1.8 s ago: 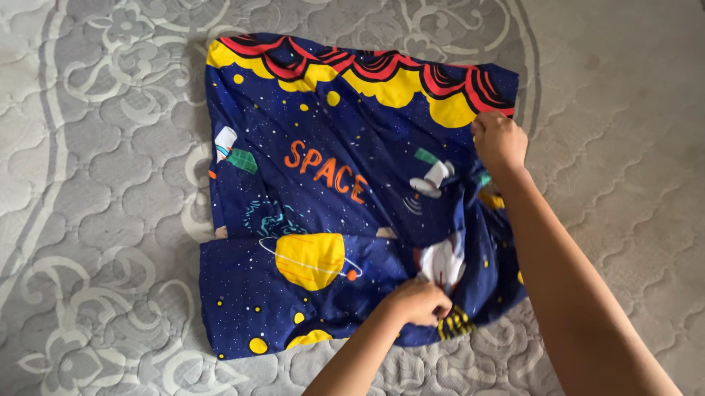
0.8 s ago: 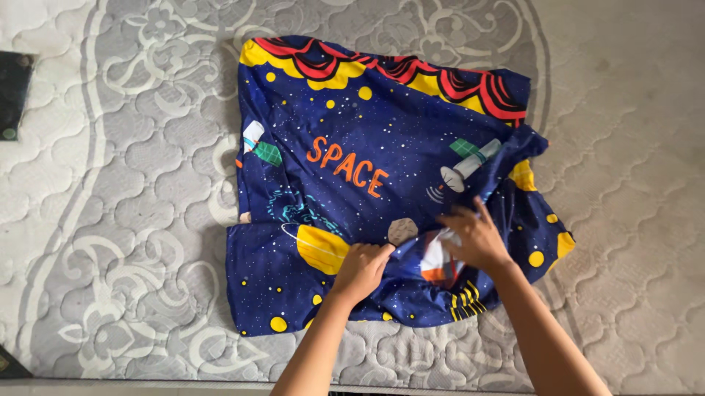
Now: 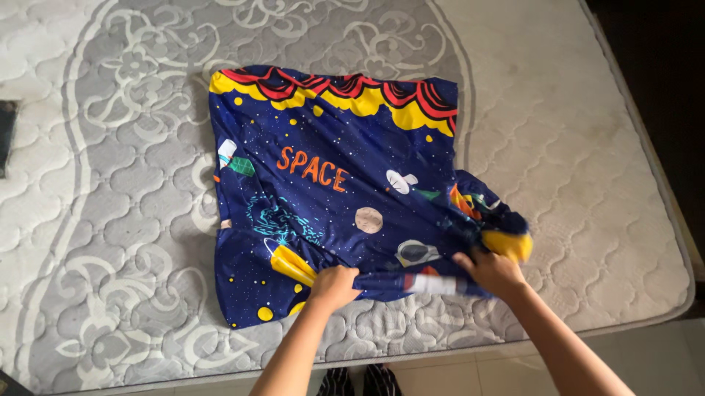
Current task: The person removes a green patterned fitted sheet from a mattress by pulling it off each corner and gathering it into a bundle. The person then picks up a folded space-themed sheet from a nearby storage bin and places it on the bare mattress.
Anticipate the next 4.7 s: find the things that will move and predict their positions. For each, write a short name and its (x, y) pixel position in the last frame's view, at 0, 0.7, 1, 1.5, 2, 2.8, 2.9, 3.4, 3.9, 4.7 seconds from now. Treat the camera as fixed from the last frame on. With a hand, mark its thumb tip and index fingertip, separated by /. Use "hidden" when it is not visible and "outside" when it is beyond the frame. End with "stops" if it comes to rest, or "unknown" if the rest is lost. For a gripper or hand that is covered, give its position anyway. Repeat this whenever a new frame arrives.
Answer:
navy space-themed bed sheet: (339, 198) (352, 219) (351, 217) (363, 222) (356, 221) (341, 214) (339, 213) (345, 196) stops
left hand: (361, 288)/(355, 278) (387, 315)/(381, 311) (437, 216)/(423, 233) (386, 205)/(384, 198) (323, 191)/(315, 170) (448, 258)/(462, 250) (425, 241)/(433, 230) (383, 164)/(367, 142) (367, 123)/(362, 125) (435, 189)/(427, 201)
right hand: (459, 260)/(475, 254) (489, 234)/(524, 234) (457, 236)/(453, 232) (438, 226)/(453, 197) (370, 253)/(364, 256) (422, 167)/(420, 175) (420, 167)/(417, 172) (416, 142)/(426, 139) (442, 97)/(448, 95) (433, 187)/(435, 185)

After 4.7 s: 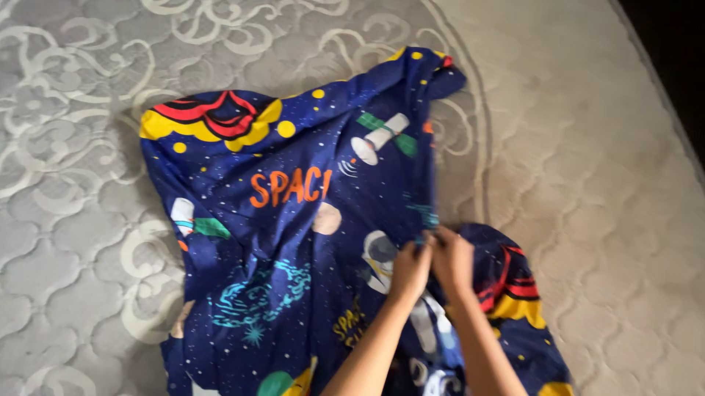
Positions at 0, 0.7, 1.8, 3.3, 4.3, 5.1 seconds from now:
navy space-themed bed sheet: (331, 247) (280, 298) (285, 305) (279, 290) (233, 282) (177, 270)
left hand: (432, 241)/(423, 253) (196, 235)/(177, 236) (262, 334)/(269, 321) (359, 385)/(350, 361) (148, 364)/(162, 359) (70, 356)/(43, 338)
right hand: (429, 237)/(431, 232) (436, 278)/(436, 270) (350, 333)/(350, 334) (400, 351)/(391, 357) (261, 286)/(270, 261) (112, 287)/(106, 287)

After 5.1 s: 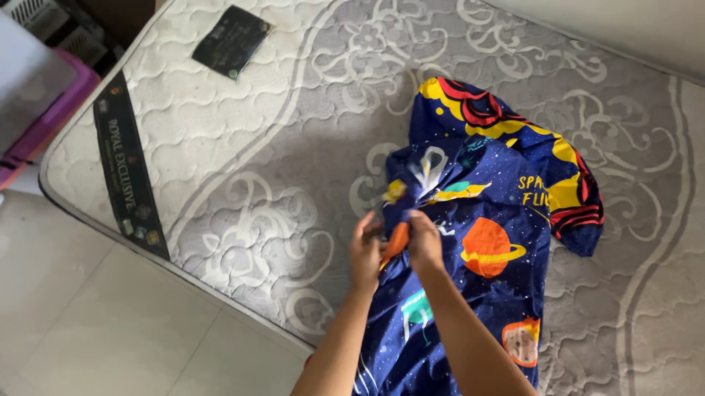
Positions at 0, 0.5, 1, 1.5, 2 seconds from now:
navy space-themed bed sheet: (468, 236) (473, 248) (462, 254) (455, 247) (461, 253)
left hand: (383, 237)/(379, 216) (402, 221)/(398, 224) (391, 210)/(395, 232) (345, 197)/(353, 215) (367, 220)/(340, 210)
right hand: (410, 214)/(403, 211) (456, 215)/(444, 218) (428, 231)/(424, 230) (476, 221)/(467, 219) (496, 268)/(522, 263)

